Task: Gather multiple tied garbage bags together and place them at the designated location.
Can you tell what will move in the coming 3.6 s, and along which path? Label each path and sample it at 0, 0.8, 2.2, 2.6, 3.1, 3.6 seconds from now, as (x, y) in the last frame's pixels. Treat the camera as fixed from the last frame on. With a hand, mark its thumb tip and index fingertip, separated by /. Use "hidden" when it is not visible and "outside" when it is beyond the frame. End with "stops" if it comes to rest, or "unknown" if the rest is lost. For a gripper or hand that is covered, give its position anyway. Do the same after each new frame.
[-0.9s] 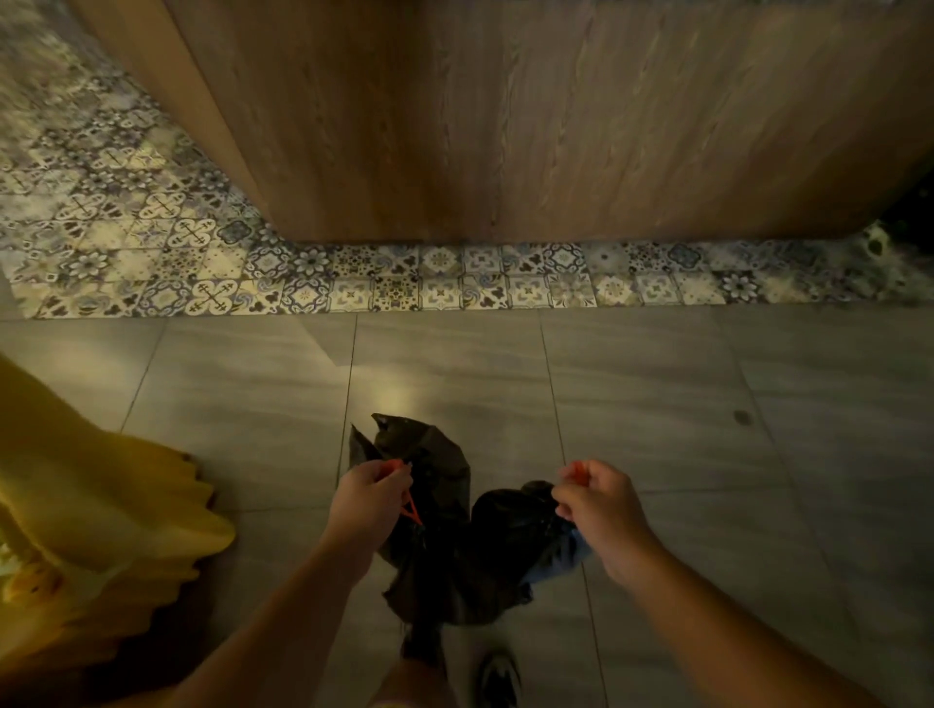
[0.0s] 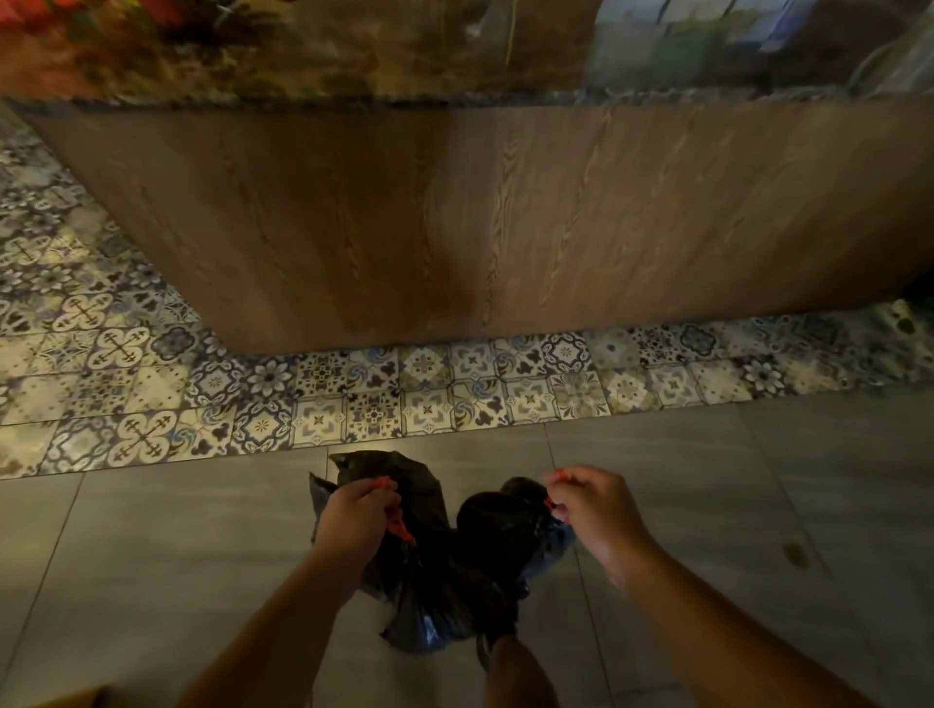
black garbage bag with red drawstring: (387, 504) (391, 299) (398, 290) (405, 315) (415, 312) (402, 326)
bluish-black garbage bag with red drawstring: (442, 601) (435, 361) (446, 310) (454, 320) stops
small black garbage bag with red drawstring: (511, 531) (465, 309) (489, 273) (486, 294) (486, 299) (484, 306)
left hand: (386, 492)/(398, 489) (389, 308)/(397, 314) (407, 285)/(414, 288) (424, 303)/(424, 304) (390, 288)/(395, 303) (380, 323)/(379, 330)
right hand: (548, 482)/(536, 476) (484, 292)/(475, 284) (507, 255)/(503, 253) (498, 289)/(496, 292) (494, 294)/(495, 303) (493, 308)/(498, 314)

